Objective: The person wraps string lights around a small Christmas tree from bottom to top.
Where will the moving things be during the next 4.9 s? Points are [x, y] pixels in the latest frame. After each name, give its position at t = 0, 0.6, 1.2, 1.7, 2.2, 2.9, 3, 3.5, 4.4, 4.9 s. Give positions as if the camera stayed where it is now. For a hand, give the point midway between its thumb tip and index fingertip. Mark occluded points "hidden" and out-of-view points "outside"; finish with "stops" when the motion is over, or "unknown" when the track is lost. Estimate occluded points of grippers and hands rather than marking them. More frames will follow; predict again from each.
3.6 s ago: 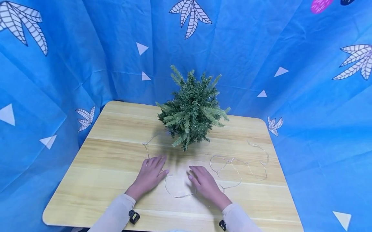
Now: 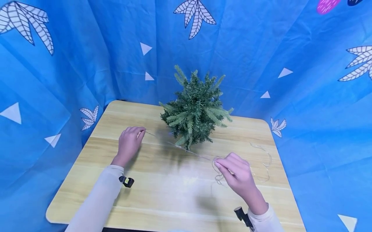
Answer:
white string lights: [196, 155] [194, 161] [200, 147] [202, 148] [211, 145] [215, 146] [215, 144] [219, 154] [222, 150] [220, 148]
left hand: [142, 130] [138, 127] [145, 112] [147, 102] [154, 108] [159, 115] [161, 115] [162, 118] [165, 118] [162, 120]
right hand: [214, 165] [210, 173] [220, 162] [218, 163] [235, 161] [248, 159] [250, 159] [248, 169] [256, 166] [255, 161]

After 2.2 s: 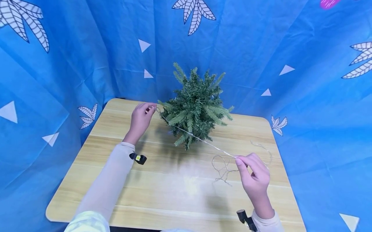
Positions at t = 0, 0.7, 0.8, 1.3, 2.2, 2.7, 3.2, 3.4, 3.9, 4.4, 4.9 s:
white string lights: [210, 144] [214, 145] [215, 144] [219, 154] [222, 150] [219, 148] [219, 147] [220, 147] [223, 147] [243, 155] [243, 156]
left hand: [153, 106] [158, 113] [159, 113] [161, 116] [164, 117] [161, 119] [161, 119] [165, 120] [201, 136] [237, 152] [240, 154]
right hand: [235, 161] [248, 159] [250, 159] [249, 169] [256, 166] [255, 161] [255, 158] [256, 159] [256, 159] [250, 158] [244, 159]

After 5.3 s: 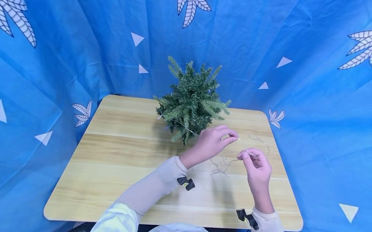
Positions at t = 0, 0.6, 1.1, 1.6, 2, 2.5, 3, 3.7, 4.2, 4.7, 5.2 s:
white string lights: [232, 159] [230, 166] [246, 157] [253, 147] [255, 140] [250, 137] [250, 138] [255, 154] [260, 143] [260, 142] [248, 133]
left hand: [236, 139] [238, 133] [238, 132] [253, 145] [250, 140] [246, 131] [241, 127] [243, 132] [261, 141] [259, 142] [261, 126]
right hand: [242, 154] [252, 154] [263, 159] [255, 152] [254, 152] [256, 159] [265, 164] [270, 155] [257, 147] stops

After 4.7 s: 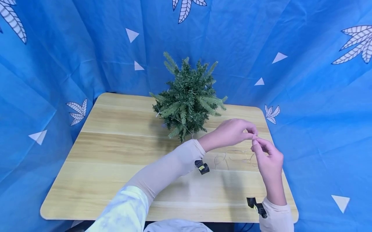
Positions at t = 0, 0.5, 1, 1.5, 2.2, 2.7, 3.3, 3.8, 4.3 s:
white string lights: [256, 137] [244, 129] [256, 116] [256, 107] [257, 96] [257, 99] [254, 96] [248, 95] [237, 101]
left hand: [255, 137] [257, 121] [255, 103] [256, 87] [259, 57] [255, 49] [249, 42] [238, 33] [226, 38]
right hand: [252, 141] [253, 142] [252, 145] [250, 144] [248, 147] [255, 155] [253, 156] [253, 157] [250, 157]

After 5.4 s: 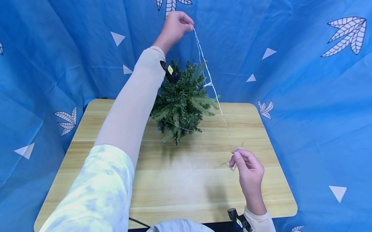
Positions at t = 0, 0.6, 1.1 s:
white string lights: [212, 85] [206, 85] [208, 96]
left hand: [190, 24] [177, 25] [173, 27]
right hand: [233, 155] [230, 167] [236, 175]

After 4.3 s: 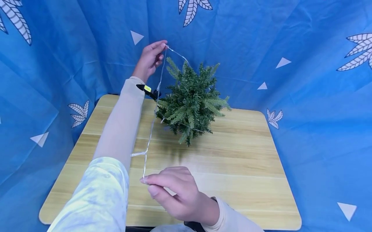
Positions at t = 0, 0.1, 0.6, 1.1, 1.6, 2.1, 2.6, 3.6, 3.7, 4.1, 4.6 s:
white string lights: [153, 122] [154, 122] [155, 125] [160, 129] [174, 136] [182, 139] [186, 140] [208, 139] [210, 138] [218, 133] [220, 134]
left hand: [163, 41] [162, 42] [160, 53] [157, 64] [158, 70] [158, 68] [163, 66] [163, 80] [163, 81] [164, 85] [158, 86]
right hand: [147, 187] [146, 186] [151, 179] [161, 178] [184, 186] [205, 170] [214, 168] [251, 182] [254, 182] [270, 175] [271, 170]

